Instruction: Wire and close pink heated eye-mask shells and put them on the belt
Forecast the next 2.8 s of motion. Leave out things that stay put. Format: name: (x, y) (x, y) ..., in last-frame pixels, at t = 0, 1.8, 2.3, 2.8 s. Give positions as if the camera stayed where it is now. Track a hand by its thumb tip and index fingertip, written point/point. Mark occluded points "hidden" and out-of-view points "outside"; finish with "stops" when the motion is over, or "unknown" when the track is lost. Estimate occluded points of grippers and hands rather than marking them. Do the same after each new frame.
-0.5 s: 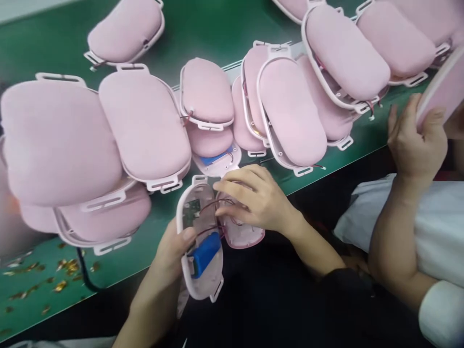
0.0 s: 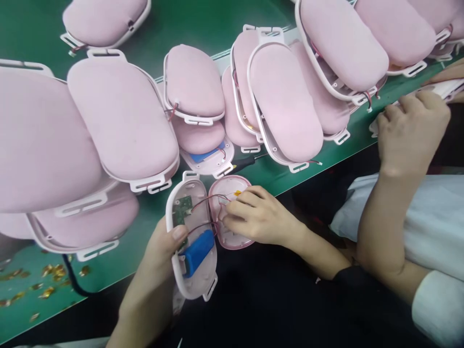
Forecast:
pink eye-mask shell: (207, 230) (194, 235) (205, 230) (207, 234)
right hand: (225, 217)/(229, 221) (194, 212)/(189, 213) (198, 191)/(189, 190) (233, 231)/(243, 190)

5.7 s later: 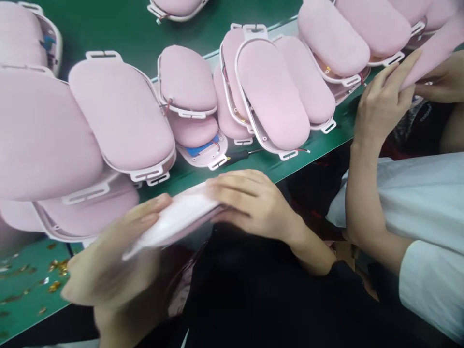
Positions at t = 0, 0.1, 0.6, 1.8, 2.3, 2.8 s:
pink eye-mask shell: (181, 215) (182, 210) (174, 211) hidden hidden outside
pink eye-mask shell: (178, 8) (178, 8) (178, 8) outside outside (217, 238)
left hand: (173, 224)/(153, 211) (180, 223)/(158, 210) (170, 219)/(163, 209) unknown
right hand: (205, 222)/(199, 200) (211, 208)/(202, 192) (196, 208)/(188, 195) (220, 20)/outside unknown

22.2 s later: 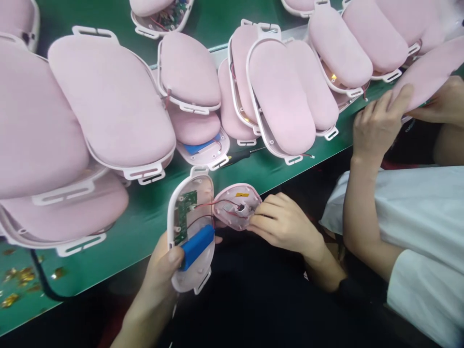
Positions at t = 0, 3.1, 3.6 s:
pink eye-mask shell: (207, 227) (191, 249) (203, 237)
left hand: (175, 247)/(207, 221) (175, 215)/(201, 221) unknown
right hand: (247, 222)/(251, 221) (178, 203)/(162, 194) (248, 223)/(247, 217)

